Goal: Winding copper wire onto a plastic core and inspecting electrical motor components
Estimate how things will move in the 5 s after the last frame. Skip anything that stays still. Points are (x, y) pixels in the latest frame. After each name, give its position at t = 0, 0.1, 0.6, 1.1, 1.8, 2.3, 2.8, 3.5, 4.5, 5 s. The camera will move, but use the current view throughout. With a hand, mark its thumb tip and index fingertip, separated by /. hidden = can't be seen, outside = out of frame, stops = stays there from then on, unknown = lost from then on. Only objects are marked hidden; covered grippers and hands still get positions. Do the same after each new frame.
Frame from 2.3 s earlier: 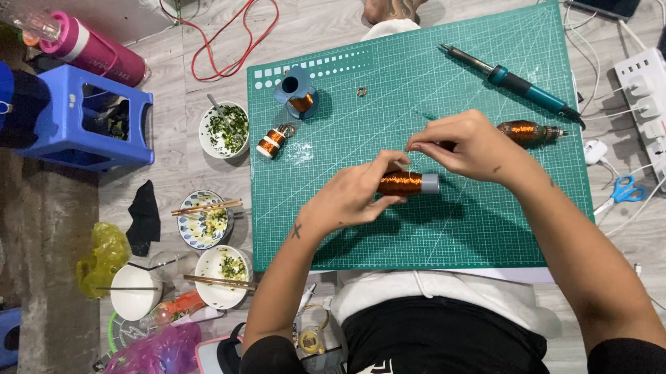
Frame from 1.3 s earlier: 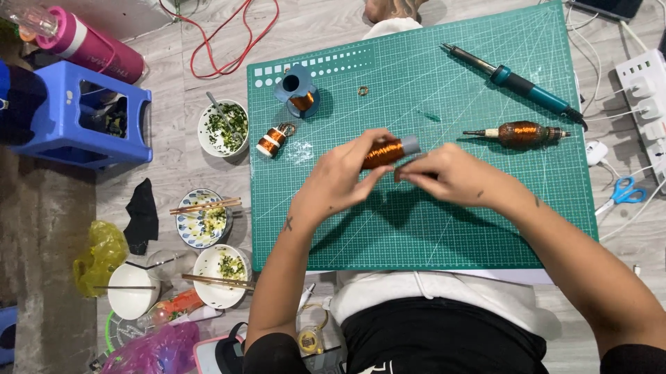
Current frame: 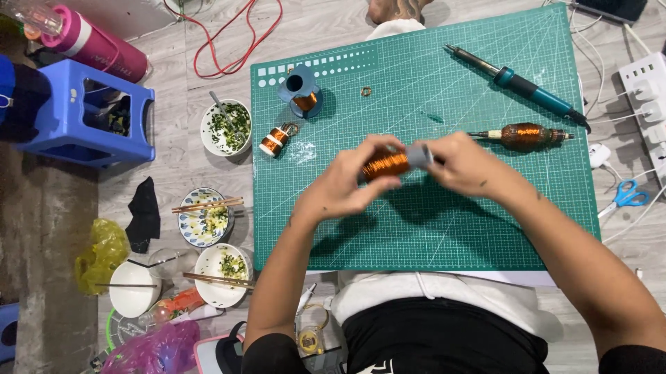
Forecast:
grey plastic tube wound with copper wire: (389, 165) (375, 142) (392, 164) (399, 184) (385, 146) (393, 169) (372, 143) (377, 141) (399, 161) (378, 129)
left hand: (401, 178)/(405, 141) (382, 156)/(382, 120) (401, 176)/(397, 139) (401, 197)/(402, 163) (395, 160)/(394, 126) (396, 186)/(405, 158) (378, 154)/(379, 129) (376, 157)/(374, 132) (395, 176)/(403, 147) (387, 141)/(382, 114)
right hand: (412, 158)/(410, 167) (412, 175)/(400, 177) (428, 169)/(421, 170) (418, 160)/(407, 166) (413, 161)/(411, 162) (419, 143)/(407, 143) (402, 168)/(404, 170) (406, 170)/(402, 173) (420, 136)/(412, 138) (410, 152)/(413, 153)

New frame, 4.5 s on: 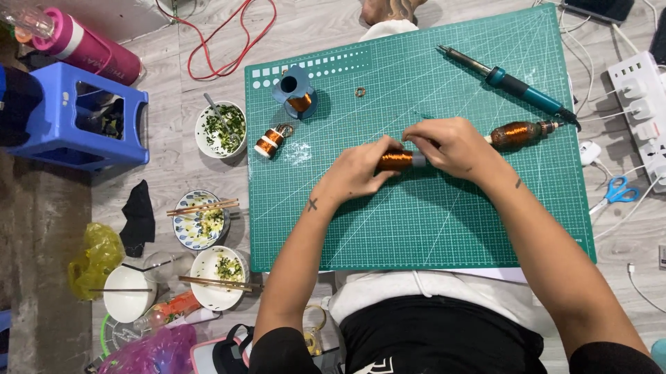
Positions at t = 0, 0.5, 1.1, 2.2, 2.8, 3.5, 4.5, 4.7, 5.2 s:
grey plastic tube wound with copper wire: (394, 160) (373, 128) (395, 155) (344, 113) (343, 114) (348, 122) (290, 95) (269, 104) (281, 128)
motor armature with copper windings: (513, 135) (513, 135) (513, 135) (505, 138) (511, 128) (514, 118) (491, 146) (500, 139) (521, 110)
left hand: (390, 174)/(398, 146) (383, 140)/(377, 114) (395, 170)/(408, 128) (356, 117)/(356, 99) (356, 117)/(356, 104) (360, 139)/(358, 105) (308, 102)/(287, 65) (287, 106)/(276, 84) (296, 133)/(288, 111)
right hand: (415, 135)/(407, 137) (405, 151)/(408, 152) (420, 133)/(414, 135) (524, 153)/(515, 120) (523, 145)/(523, 112) (522, 139)/(534, 103) (507, 159)/(498, 126) (508, 157)/(505, 122) (521, 134)/(531, 104)

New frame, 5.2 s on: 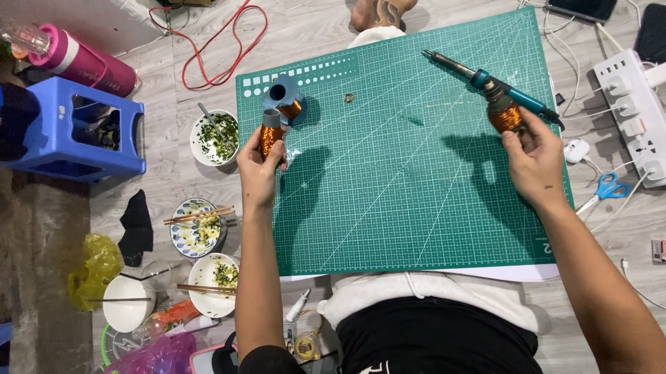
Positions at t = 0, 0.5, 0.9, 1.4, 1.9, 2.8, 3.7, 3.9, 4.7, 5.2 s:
grey plastic tube wound with copper wire: (271, 138) (215, 128) (193, 145) (176, 167) (208, 183) (349, 165) (386, 227) (343, 178) (366, 226) (358, 204)
motor armature with copper windings: (505, 114) (492, 145) (517, 130) (504, 130) (502, 128) (501, 133) stops
left hand: (285, 143)/(277, 121) (231, 127)/(224, 111) (207, 142)/(199, 129) (193, 161)/(182, 145) (233, 185)/(205, 150) (356, 175)/(355, 144) (382, 234)/(379, 207) (341, 188)/(332, 167) (364, 236)/(360, 206) (354, 215)/(350, 190)
right hand: (506, 137)/(516, 108) (504, 163)/(498, 129) (526, 152)/(518, 120) (513, 149)/(514, 117) (510, 147)/(523, 110) (383, 205)/(379, 209) (397, 182)/(387, 186) (385, 220)/(370, 217) (380, 193)/(369, 201) (387, 205)/(371, 207)

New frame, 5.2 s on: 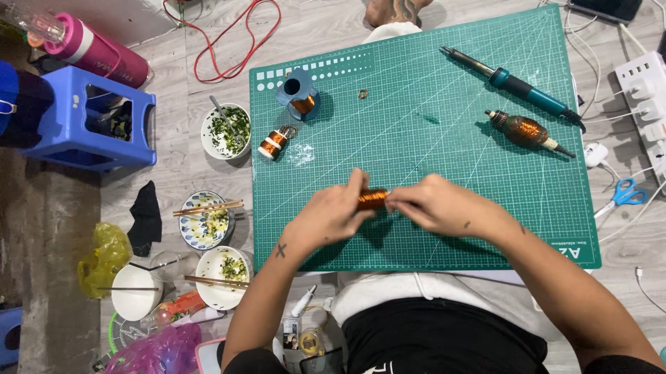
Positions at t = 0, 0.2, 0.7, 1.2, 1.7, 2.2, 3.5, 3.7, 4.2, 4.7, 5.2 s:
grey plastic tube wound with copper wire: (371, 199) (382, 219) (374, 201) (356, 173) (367, 155) (392, 186) (369, 152) (383, 168) (376, 167) (368, 143) (394, 161)
left hand: (366, 211)/(364, 186) (381, 230)/(380, 198) (368, 210)/(369, 183) (355, 182)/(351, 161) (370, 167)/(363, 141) (396, 200)/(389, 164) (376, 162)/(377, 138) (384, 179)/(396, 154) (383, 184)/(392, 149) (379, 154)/(377, 127) (385, 171)/(402, 145)
right hand: (401, 201)/(385, 203) (400, 189)/(383, 192) (404, 204)/(388, 202) (394, 217)/(381, 223) (400, 182)/(383, 182) (412, 159)/(406, 167) (400, 174)/(394, 175) (408, 162)/(402, 161) (410, 152)/(400, 154) (406, 164)/(401, 165) (416, 148)/(403, 148)

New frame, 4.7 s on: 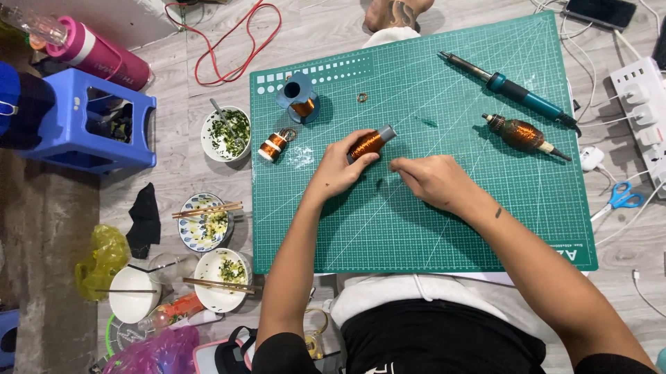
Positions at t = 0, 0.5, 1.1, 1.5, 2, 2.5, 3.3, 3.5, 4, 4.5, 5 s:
grey plastic tube wound with copper wire: (366, 145) (391, 164) (376, 150) (372, 143) (401, 171) (370, 140) (377, 153) (354, 141) (404, 191) (399, 201) (375, 190)
left hand: (377, 157)/(375, 131) (383, 174)/(399, 148) (385, 163)/(387, 133) (374, 153)/(374, 129) (395, 173)/(405, 147) (374, 150)/(374, 122) (386, 164)/(390, 132) (366, 148)/(366, 118) (401, 198)/(402, 168) (390, 206)/(397, 186) (369, 199)/(369, 176)
right hand: (404, 166)/(399, 168) (413, 151)/(401, 151) (407, 164)/(402, 156) (401, 168)/(400, 171) (425, 130)/(419, 131) (402, 166)/(393, 165) (408, 161)/(401, 166) (397, 176)/(392, 180) (421, 142)/(420, 154) (424, 176)/(408, 172) (404, 209)/(395, 216)

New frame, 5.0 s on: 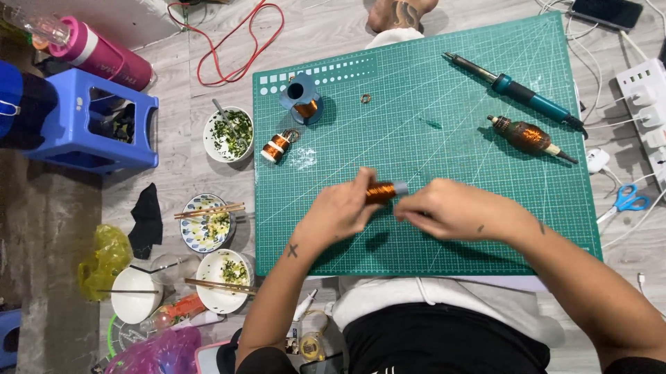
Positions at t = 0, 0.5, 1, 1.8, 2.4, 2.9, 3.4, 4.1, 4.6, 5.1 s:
grey plastic tube wound with copper wire: (378, 192) (366, 178) (368, 182) (380, 198) (377, 193) (363, 185) (362, 200) (381, 201) (374, 152) (396, 191)
left hand: (372, 201)/(372, 178) (364, 188)/(362, 166) (370, 192)/(358, 171) (376, 208)/(374, 188) (373, 200)/(372, 182) (362, 193)/(356, 173) (358, 208)/(353, 189) (376, 210)/(373, 186) (375, 164)/(368, 142) (398, 204)/(389, 162)
right hand: (408, 211)/(398, 218) (402, 219)/(391, 220) (404, 215)/(387, 207) (407, 219)/(396, 214) (410, 220)/(398, 222) (403, 227)/(389, 226) (389, 229)/(370, 225) (413, 212)/(399, 211) (404, 189)/(389, 188) (421, 168)/(410, 171)

